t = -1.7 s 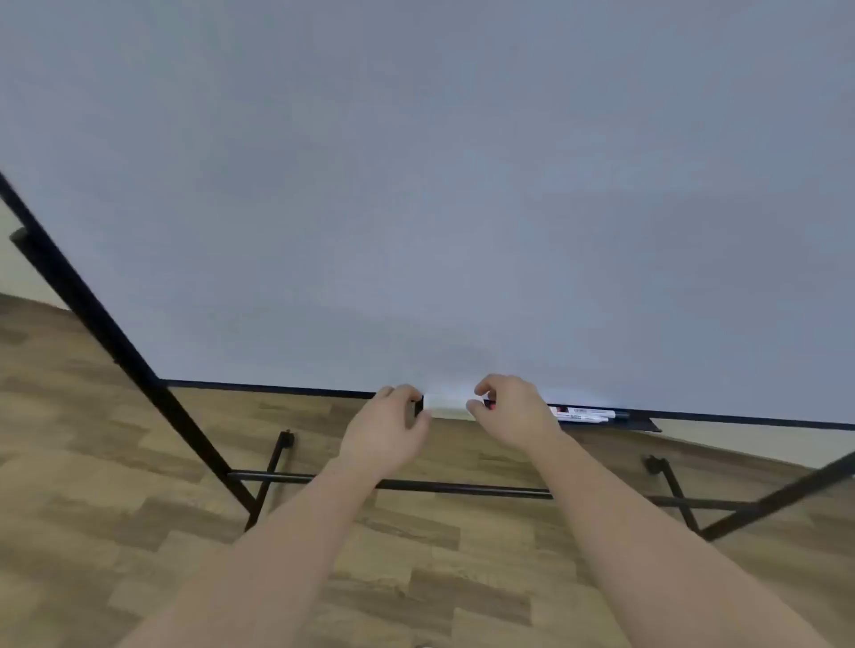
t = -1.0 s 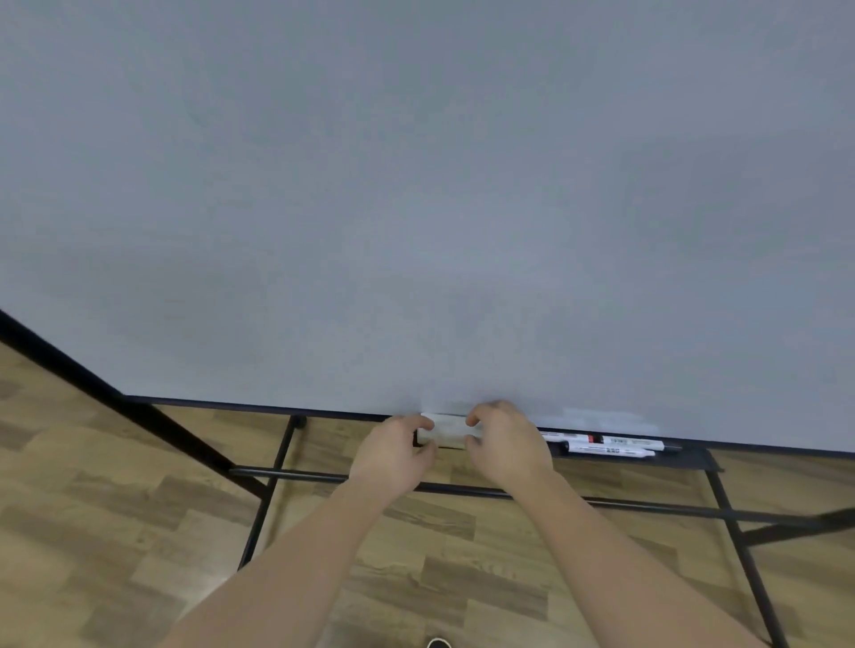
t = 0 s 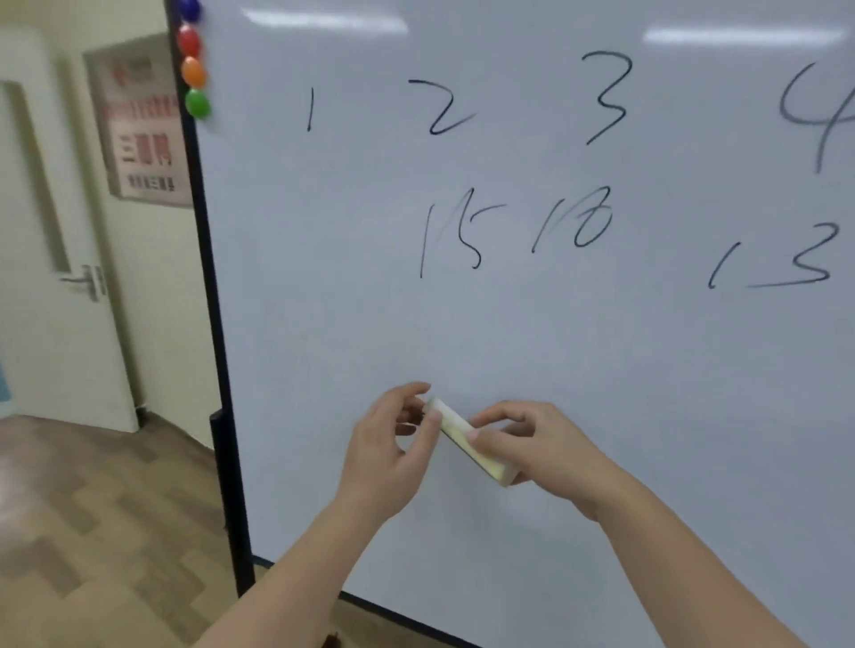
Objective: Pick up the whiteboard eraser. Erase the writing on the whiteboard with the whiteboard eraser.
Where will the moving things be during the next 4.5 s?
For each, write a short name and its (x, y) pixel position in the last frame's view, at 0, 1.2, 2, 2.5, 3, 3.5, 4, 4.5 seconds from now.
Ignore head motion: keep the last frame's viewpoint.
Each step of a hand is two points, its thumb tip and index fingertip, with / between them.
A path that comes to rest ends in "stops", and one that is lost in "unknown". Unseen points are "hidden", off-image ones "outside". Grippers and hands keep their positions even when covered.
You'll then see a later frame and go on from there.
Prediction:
white rectangular whiteboard eraser: (472, 442) (326, 78) (314, 128) (391, 104) (412, 86) (460, 76) (514, 105) (465, 176)
left hand: (433, 412)/(432, 390) (269, 15)/outside (276, 22)/outside (362, 14)/outside (364, 18)/outside (382, 21)/outside (444, 39)/(432, 6) (443, 41)/(429, 11)
right hand: (470, 434)/(469, 431) (340, 117)/(341, 77) (336, 160)/(334, 128) (409, 141)/(410, 102) (425, 122)/(429, 85) (460, 116)/(473, 75) (516, 144)/(530, 105) (481, 201)/(481, 170)

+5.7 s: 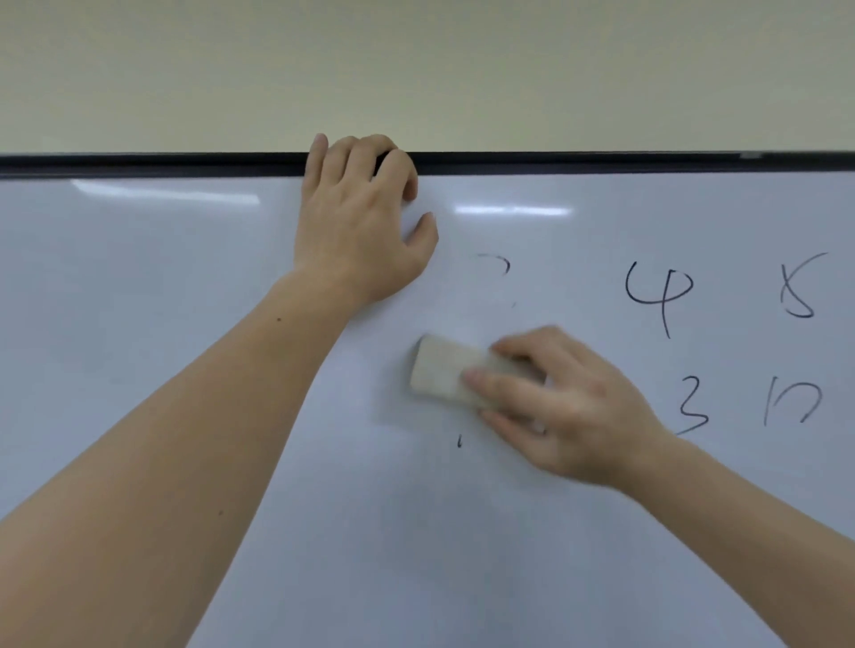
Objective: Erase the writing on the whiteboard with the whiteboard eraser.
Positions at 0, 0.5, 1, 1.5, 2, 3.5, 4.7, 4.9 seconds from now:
white rectangular whiteboard eraser: (470, 377) (452, 409) (517, 292) (574, 313) (600, 345) (675, 350) (786, 334) (837, 250)
left hand: (422, 213)/(398, 192) (419, 216)/(396, 198) (425, 220)/(399, 203) (436, 215)/(407, 199) (557, 217)/(531, 202) (566, 232)/(538, 222) (710, 225)/(682, 207) (709, 230)/(684, 207)
right hand: (489, 395)/(478, 363) (472, 429)/(460, 396) (519, 325)/(525, 286) (581, 339)/(583, 306) (613, 375)/(607, 341) (667, 383)/(679, 349) (800, 359)/(792, 331) (834, 280)/(845, 244)

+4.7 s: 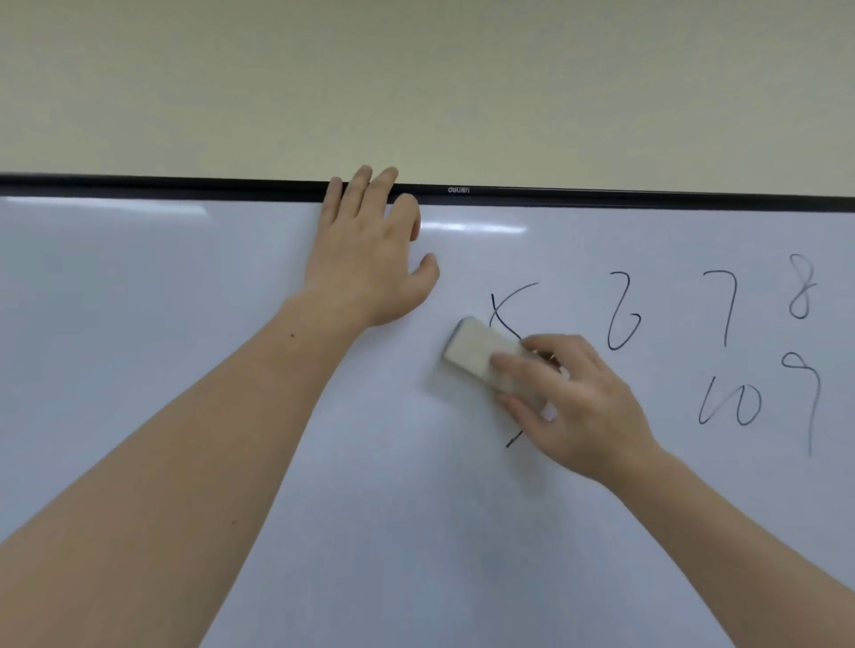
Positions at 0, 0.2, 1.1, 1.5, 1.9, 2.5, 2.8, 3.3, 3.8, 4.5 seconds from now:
white rectangular whiteboard eraser: (497, 361) (546, 278) (473, 453) (601, 301) (588, 367) (603, 411) (656, 334) (683, 374) (575, 427) (700, 354)
left hand: (425, 251)/(403, 232) (429, 256)/(408, 232) (441, 254)/(413, 229) (493, 258)/(468, 232) (537, 262)/(514, 237) (543, 264)/(520, 242) (547, 263)/(522, 241) (549, 265)/(519, 236) (575, 267)/(546, 236) (658, 258)/(631, 241)
right hand: (508, 386)/(502, 357) (544, 308)/(553, 273) (495, 471)/(483, 446) (598, 328)/(609, 297) (603, 387)/(594, 362) (615, 435)/(610, 408) (650, 361)/(661, 334) (682, 400)/(691, 374) (596, 448)/(584, 425) (714, 378)/(707, 352)

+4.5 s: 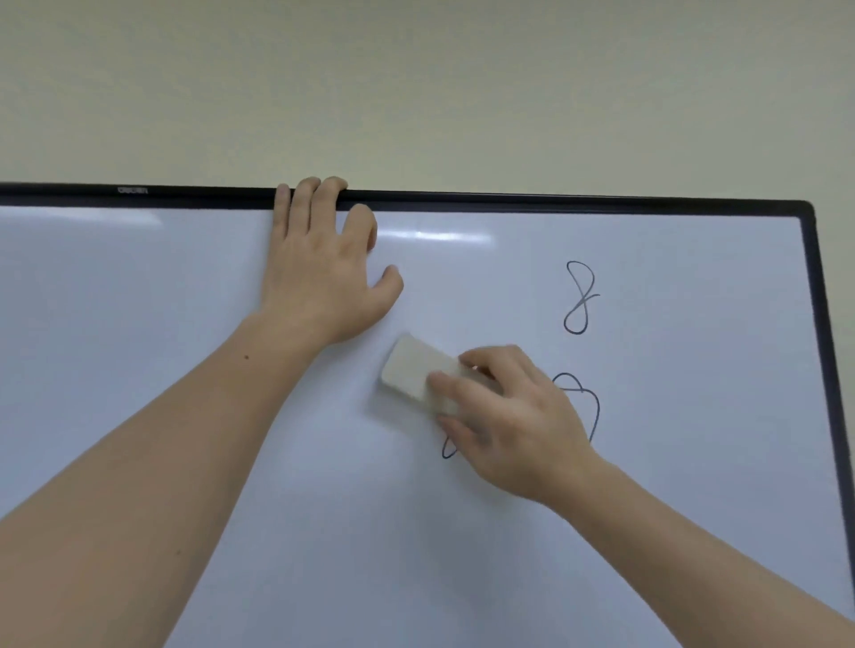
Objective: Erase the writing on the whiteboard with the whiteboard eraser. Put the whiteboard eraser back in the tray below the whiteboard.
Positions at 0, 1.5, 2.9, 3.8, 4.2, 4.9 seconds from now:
white rectangular whiteboard eraser: (434, 378) (550, 384) (584, 398) (590, 489) outside outside
left hand: (388, 267)/(360, 248) (483, 268)/(455, 243) (492, 298)/(468, 275) (448, 542)/(421, 513) outside outside
right hand: (448, 407)/(441, 376) (566, 404)/(555, 377) (592, 424)/(595, 396) (573, 522)/(593, 488) outside outside

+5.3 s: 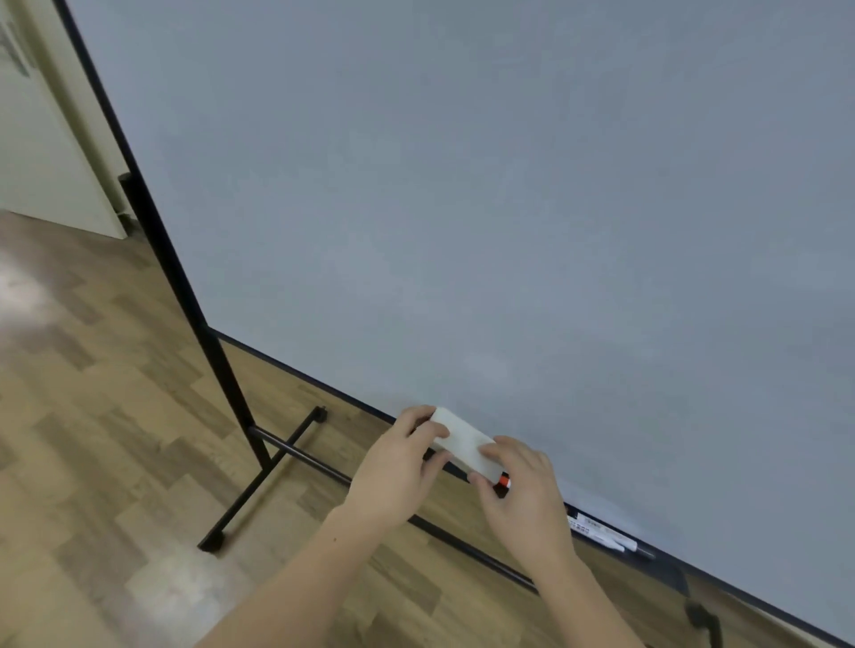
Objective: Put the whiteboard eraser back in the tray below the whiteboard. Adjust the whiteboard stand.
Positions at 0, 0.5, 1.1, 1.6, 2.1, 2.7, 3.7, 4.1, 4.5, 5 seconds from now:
white rectangular whiteboard eraser: (466, 445) (458, 461) (428, 453) hidden hidden hidden (476, 378) stops
whiteboard on black wheeled stand: (514, 227) (514, 227) (514, 227) (514, 227) (514, 227) (395, 194) (476, 275) (487, 260) (487, 236) (501, 231)
left hand: (446, 454)/(441, 437) (443, 459)/(438, 447) (431, 457)/(436, 442) (288, 348)/(279, 339) (108, 251)/(102, 236) (149, 229)/(166, 218) (166, 245)/(188, 238) (203, 224)/(222, 220) (238, 206)/(253, 203) (257, 194)/(272, 193)
right hand: (475, 479)/(480, 453) (473, 491)/(476, 476) (432, 450)/(434, 439) (304, 341)/(309, 329) (95, 153)/(112, 144) (97, 128)/(119, 120) (131, 139)/(143, 154) (181, 126)/(196, 144) (221, 113)/(234, 131) (249, 110)/(258, 124)

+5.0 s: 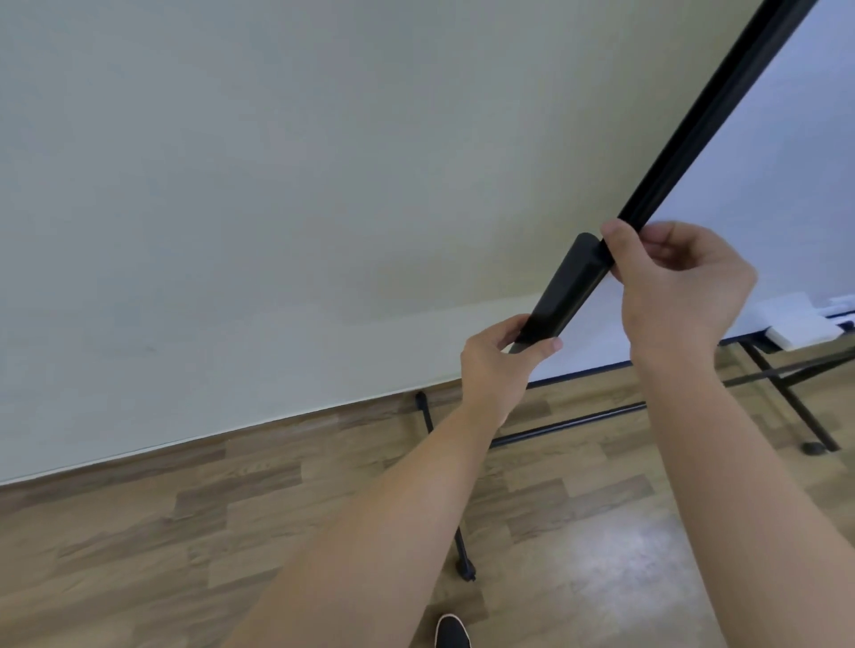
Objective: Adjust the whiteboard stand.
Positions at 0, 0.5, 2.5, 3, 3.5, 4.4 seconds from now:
whiteboard on black wheeled stand: (782, 174) (854, 143) hidden (735, 192) (731, 197) (720, 180)
right hand: (619, 214)/(636, 232) (630, 242)/(648, 246) unknown

